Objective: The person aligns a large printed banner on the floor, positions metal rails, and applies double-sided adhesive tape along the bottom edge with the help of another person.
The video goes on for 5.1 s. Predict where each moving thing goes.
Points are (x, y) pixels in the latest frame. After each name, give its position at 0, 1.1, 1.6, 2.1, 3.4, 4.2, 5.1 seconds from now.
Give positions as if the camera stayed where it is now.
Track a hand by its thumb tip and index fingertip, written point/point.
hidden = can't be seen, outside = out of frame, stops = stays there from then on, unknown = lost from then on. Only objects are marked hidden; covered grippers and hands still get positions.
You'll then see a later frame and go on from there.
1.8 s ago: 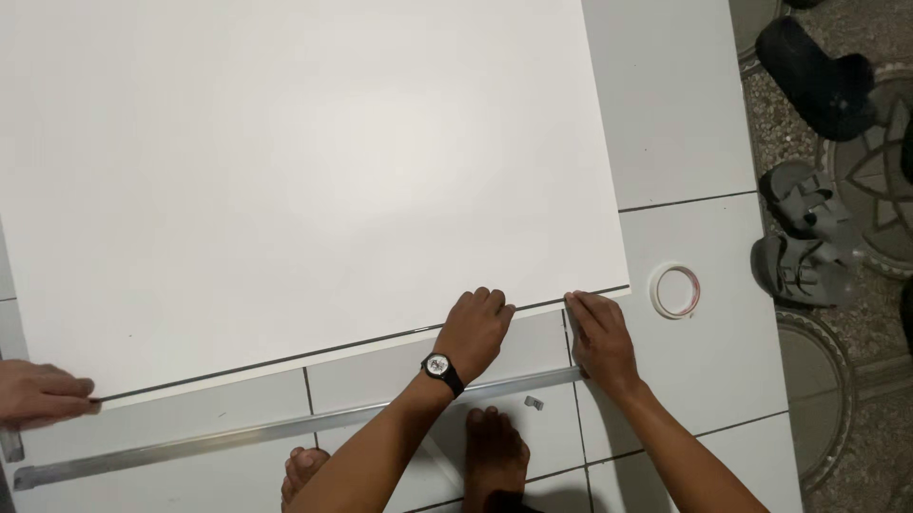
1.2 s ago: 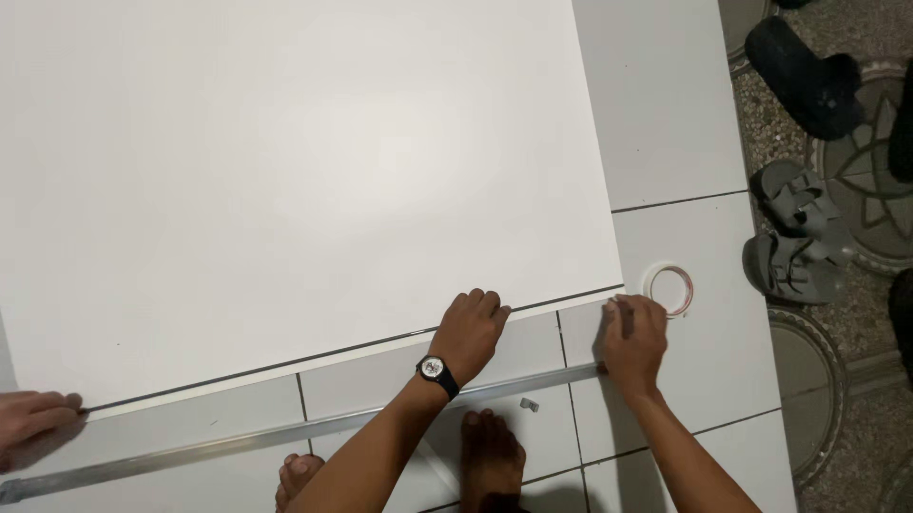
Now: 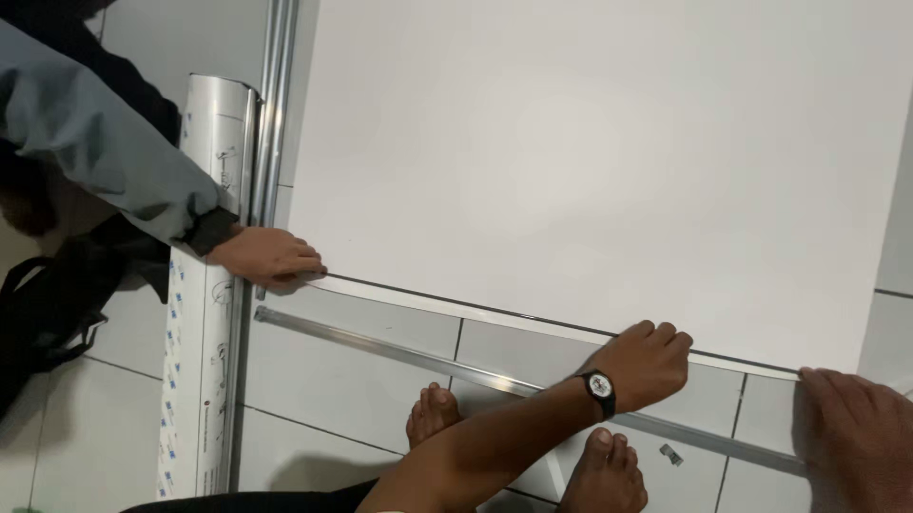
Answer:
large white banner: (599, 164) (568, 177) (569, 177) (573, 181) (535, 174) (543, 173) (570, 177)
thin dark metal rod: (549, 322) (542, 320) (541, 319) (527, 320) (477, 304) (428, 291) hidden
left hand: (661, 364)/(662, 374) (668, 361)/(672, 374) (655, 362)/(673, 361) (666, 349)/(672, 350) (679, 342)/(685, 341) (685, 353)/(690, 346) (676, 370)/(700, 341)
right hand: (810, 390)/(804, 382) (801, 375)/(793, 378) (804, 356)/(799, 366) (799, 376)/(801, 371) (813, 361)/(834, 369) (823, 359)/(854, 366) (833, 361)/(852, 369)

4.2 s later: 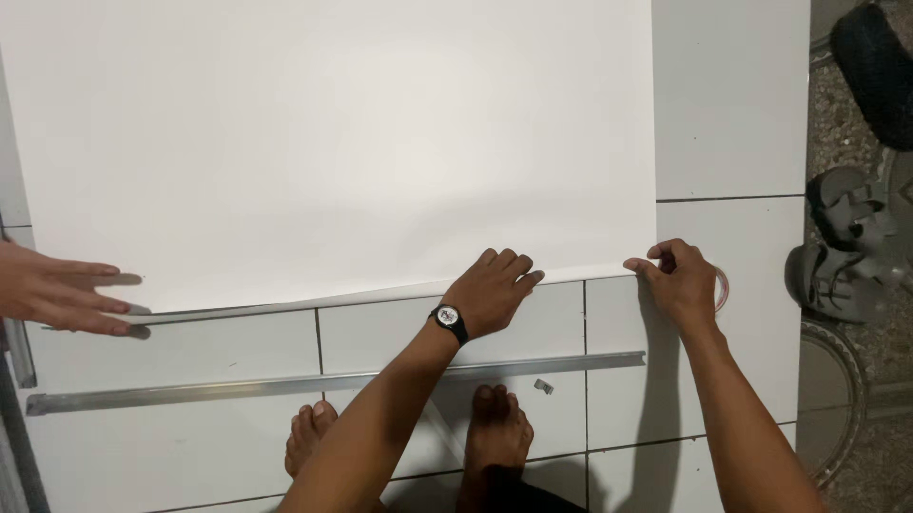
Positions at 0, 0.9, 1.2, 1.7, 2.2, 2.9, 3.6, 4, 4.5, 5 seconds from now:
large white banner: (340, 150) (369, 150) (346, 155) (353, 150) (350, 149) (406, 149) (381, 157) stops
left hand: (530, 296)/(534, 288) (523, 316)/(536, 283) (544, 317)/(543, 283) (545, 317)/(545, 282) (550, 318)/(546, 282) (455, 314)/(475, 290) (320, 305)/(315, 302) (248, 310)/(244, 310) (206, 315)/(204, 315) (148, 327)/(174, 327)
right hand: (632, 268)/(654, 267) (639, 269)/(652, 271) (639, 265)/(656, 268) (649, 282)/(643, 268) (629, 296)/(629, 278) (578, 299)/(573, 286) (583, 297)/(577, 285) (584, 297)/(578, 285) (575, 293)/(578, 286) (576, 292)/(578, 286)

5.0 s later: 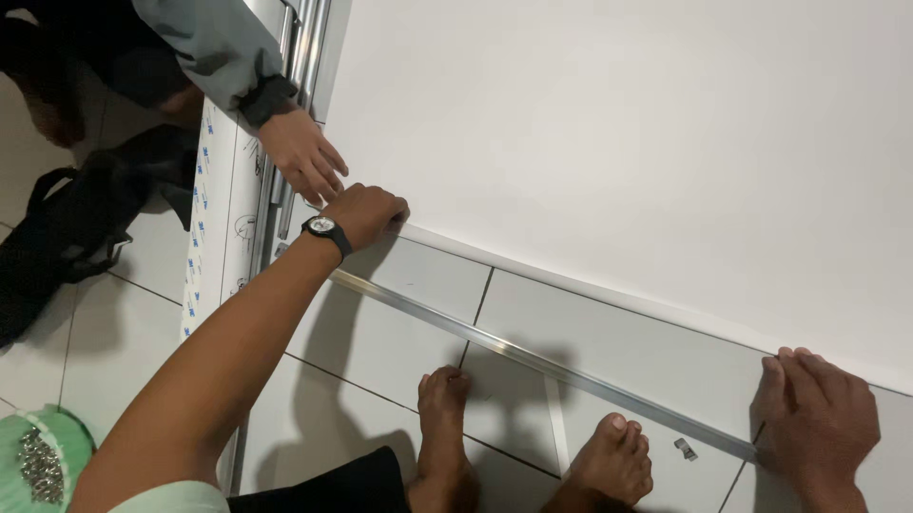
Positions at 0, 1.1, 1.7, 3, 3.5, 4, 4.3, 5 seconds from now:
large white banner: (621, 157) (624, 165) (615, 160) (589, 93) (505, 113) (498, 100) stops
left hand: (371, 231)/(387, 239) (354, 223)/(366, 233) (361, 227)/(364, 225) (300, 220)/(291, 224) (300, 228)/(302, 219) (297, 214)/(304, 208) (301, 217)/(310, 212) (294, 213)/(302, 215)
right hand: (777, 368)/(783, 363) (778, 362)/(781, 364) (766, 353)/(780, 355) unknown

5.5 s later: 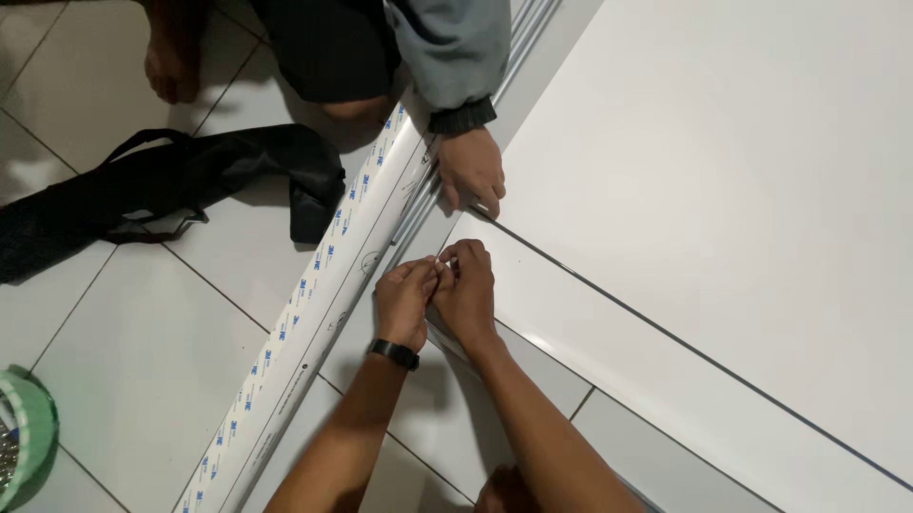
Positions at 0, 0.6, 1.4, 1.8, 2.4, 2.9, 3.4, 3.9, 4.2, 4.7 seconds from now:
right hand: (443, 272)/(444, 272) (441, 272)/(443, 270) (440, 269)/(439, 268) (444, 268)/(438, 269) (446, 270)/(445, 271) (450, 268)/(446, 270) (445, 266)/(443, 265) (446, 261)/(443, 265) (448, 256)/(451, 255) (451, 263)/(454, 260)

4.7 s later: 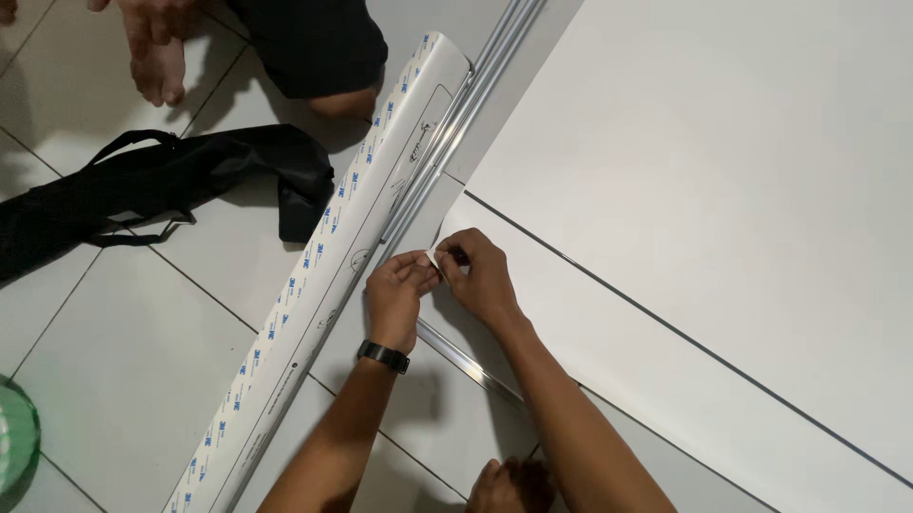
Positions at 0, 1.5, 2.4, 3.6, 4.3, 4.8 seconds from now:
large white banner: (702, 239) (705, 245) (796, 306) (873, 331) (865, 323) (842, 313)
left hand: (426, 264)/(429, 259) (437, 258)/(438, 255) (774, 495)/(758, 497) outside outside outside
right hand: (438, 260)/(441, 257) (449, 248)/(447, 255) outside outside outside outside

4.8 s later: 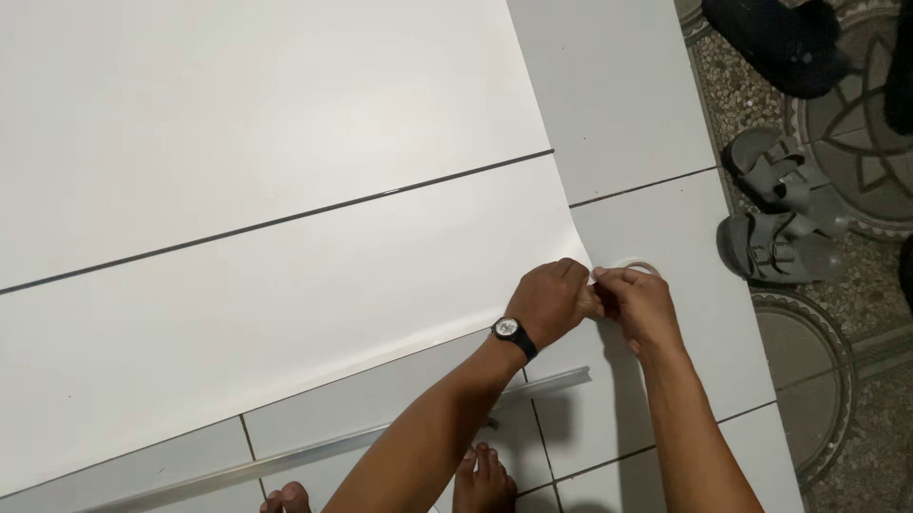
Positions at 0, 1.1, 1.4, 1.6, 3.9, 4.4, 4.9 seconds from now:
large white banner: (278, 200) (244, 198) (234, 199) (257, 192) (281, 192) (254, 224) (254, 222)
white tape backing strip: hidden (519, 332) (426, 377) (316, 430) hidden hidden outside
left hand: (585, 296)/(584, 288) (493, 370)/(496, 362) (376, 448)/(369, 444) outside outside outside outside
right hand: (599, 280)/(595, 286) (601, 292)/(589, 281) (598, 291)/(586, 279) (598, 289)/(585, 280) (353, 393)/(354, 378) (365, 389)/(352, 373) (363, 383)/(354, 373)

